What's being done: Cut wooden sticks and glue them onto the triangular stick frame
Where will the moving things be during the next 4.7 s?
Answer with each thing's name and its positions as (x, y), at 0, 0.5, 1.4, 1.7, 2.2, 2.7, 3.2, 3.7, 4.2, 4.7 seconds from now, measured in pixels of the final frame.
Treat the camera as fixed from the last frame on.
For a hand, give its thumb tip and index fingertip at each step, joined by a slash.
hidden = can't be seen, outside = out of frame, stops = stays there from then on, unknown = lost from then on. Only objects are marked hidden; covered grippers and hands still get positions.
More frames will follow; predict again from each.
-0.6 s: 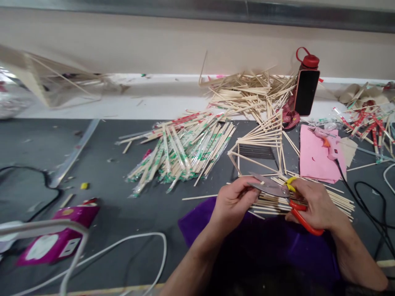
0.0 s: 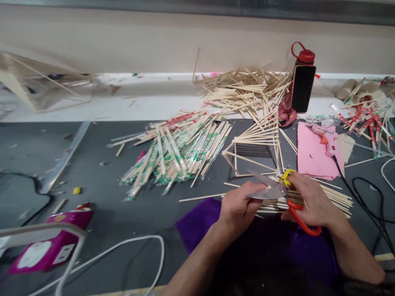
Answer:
scissors with red and yellow handles: (285, 192) (286, 195) (287, 192) (283, 192) (286, 196) (285, 193) (288, 195) (289, 199) (283, 192) (285, 196)
short wooden stick piece: (265, 190) (265, 194) (266, 187) (262, 189) (261, 191) (257, 185) (258, 188) (258, 194) (256, 186) (264, 192)
left hand: (259, 194)/(269, 192) (265, 201)/(267, 201) (261, 193)/(264, 191) (254, 190)/(263, 190) (262, 197)/(258, 201) (257, 191)/(254, 187) (253, 192)/(255, 198) (257, 201)/(252, 205) (248, 188)/(257, 190) (258, 196)/(265, 197)
right hand: (279, 212)/(286, 189) (279, 218)/(287, 194) (282, 208)/(287, 186) (280, 207)/(286, 191) (281, 214)/(293, 202) (281, 206)/(292, 198) (283, 208)/(298, 203) (285, 213)/(299, 206) (279, 206)/(288, 195) (278, 215)/(292, 201)

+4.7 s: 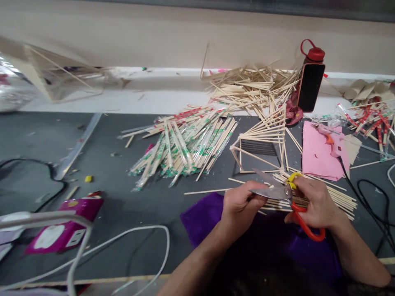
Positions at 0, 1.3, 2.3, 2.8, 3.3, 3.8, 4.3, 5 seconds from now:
scissors with red and yellow handles: (289, 193) (287, 191) (290, 199) (290, 200) (288, 193) (289, 196) (291, 203) (286, 193)
short wooden stick piece: (268, 188) (267, 186) (272, 199) (270, 198) (269, 190) (270, 193) (270, 200) (268, 187)
left hand: (263, 193)/(269, 193) (263, 191)/(266, 192) (275, 200)/(267, 208) (273, 199)/(268, 208) (260, 196)/(270, 193) (266, 199)/(271, 201) (274, 198)/(267, 210) (263, 189)/(269, 190)
right hand: (282, 212)/(296, 199) (283, 207)/(290, 189) (285, 233)/(288, 194) (285, 231)/(290, 198) (279, 212)/(289, 192) (282, 220)/(293, 198) (288, 237)/(294, 203) (280, 209)/(290, 192)

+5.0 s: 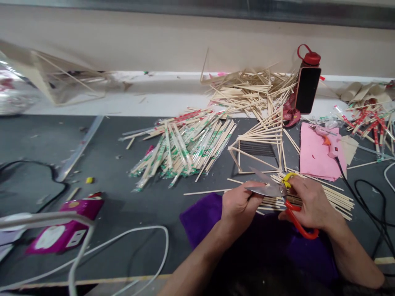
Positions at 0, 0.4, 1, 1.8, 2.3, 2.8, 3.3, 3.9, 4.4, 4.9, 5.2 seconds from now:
scissors with red and yellow handles: (284, 193) (285, 193) (285, 196) (284, 193) (284, 195) (287, 201) (285, 193) (290, 198) (290, 204) (287, 198) (289, 201)
short wooden stick piece: (265, 187) (270, 191) (269, 193) (268, 189) (269, 193) (268, 197) (267, 187) (268, 194) (269, 201) (266, 194) (267, 197)
left hand: (261, 189)/(267, 190) (266, 193)/(273, 193) (267, 201)/(268, 203) (260, 192)/(267, 192) (266, 197)/(270, 200) (271, 199)/(263, 211) (263, 193)/(265, 191) (268, 204)/(265, 205) (271, 203)/(264, 215) (263, 198)/(266, 202) (270, 203)/(266, 207)
right hand: (277, 209)/(288, 192) (276, 214)/(284, 185) (279, 216)/(290, 198) (277, 212)/(285, 191) (276, 220)/(284, 193) (279, 228)/(291, 203) (278, 214)/(290, 196) (282, 221)/(296, 202) (284, 232)/(297, 205) (282, 215)/(294, 202) (284, 220)/(299, 205)

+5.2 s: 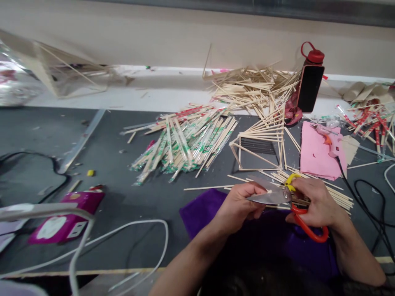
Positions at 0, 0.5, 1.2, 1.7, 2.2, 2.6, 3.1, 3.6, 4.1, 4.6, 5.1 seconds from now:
scissors with red and yellow handles: (289, 198) (284, 190) (289, 194) (287, 199) (318, 190) (346, 194) (335, 184) (333, 183) (329, 185) stops
short wooden stick piece: (267, 193) (263, 182) (266, 189) (265, 196) (256, 178) (267, 182) (268, 184) (269, 184) (274, 195) (269, 193) (273, 206)
left hand: (270, 199)/(266, 203) (259, 185)/(261, 184) (269, 196)/(263, 200) (273, 200)/(258, 213) (262, 181)/(257, 187) (273, 185)/(264, 191) (274, 187)/(265, 193) (274, 186)/(266, 192) (271, 198)/(271, 204) (266, 197)/(270, 203) (272, 210)/(271, 216)
right hand: (283, 217)/(299, 203) (278, 206)/(288, 189) (282, 217)/(298, 201) (282, 222)/(295, 203) (305, 207)/(319, 181) (339, 204)/(353, 193) (333, 196)/(347, 186) (334, 198)/(345, 186) (290, 197)/(283, 201) (271, 190)/(277, 202) (272, 200)/(285, 218)

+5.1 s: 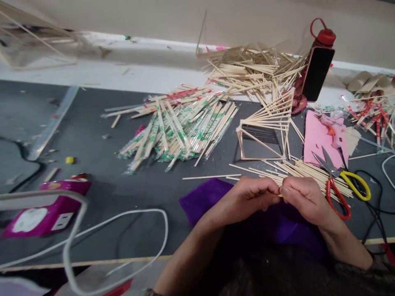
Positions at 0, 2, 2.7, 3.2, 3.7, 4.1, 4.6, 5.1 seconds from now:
scissors with red and yellow handles: (334, 174) (353, 174) (295, 190) (293, 192) (293, 191) (294, 191) (294, 185) (289, 185)
short wooden stick piece: (280, 195) (276, 173) (268, 180) (273, 182) (276, 183) (278, 185) (276, 177) (272, 177)
left hand: (280, 198)/(278, 204) (280, 177)/(275, 180) (270, 184)/(271, 182) (271, 187)/(271, 191) (271, 188)/(275, 192) (273, 189)/(277, 196) (270, 179)/(277, 178) (267, 181)/(274, 187)
right hand: (280, 189)/(293, 206) (365, 193)/(342, 179) (302, 220)/(301, 187) (297, 226)/(298, 189) (294, 220)/(296, 185) (297, 202)/(295, 185) (297, 197)/(296, 180) (293, 198)/(290, 183)

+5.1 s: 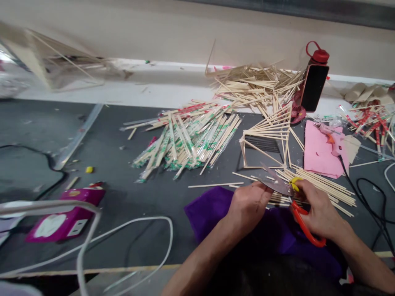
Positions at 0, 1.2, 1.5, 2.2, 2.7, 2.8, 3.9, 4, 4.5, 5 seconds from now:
scissors with red and yellow handles: (291, 193) (301, 200) (299, 193) (293, 190) (294, 192) (294, 192) (294, 194) (295, 194) (294, 191) (308, 186)
short wooden stick piece: (273, 185) (283, 196) (281, 186) (279, 186) (280, 187) (279, 187) (281, 190) (281, 190) (280, 187) (271, 183)
left hand: (268, 189)/(275, 194) (287, 201)/(282, 220) (282, 197)/(281, 194) (271, 192)/(279, 191) (274, 191)/(280, 193) (274, 191)/(280, 193) (279, 195)/(283, 197) (278, 196)/(284, 197) (273, 191)/(279, 190) (273, 185)/(272, 190)
right hand: (294, 206)/(291, 190) (307, 204)/(301, 199) (302, 201)/(299, 190) (287, 217)/(294, 179) (289, 213)/(294, 183) (291, 211)/(293, 184) (290, 217)/(294, 185) (291, 215)/(295, 188) (296, 203)/(295, 188) (299, 201)/(311, 194)

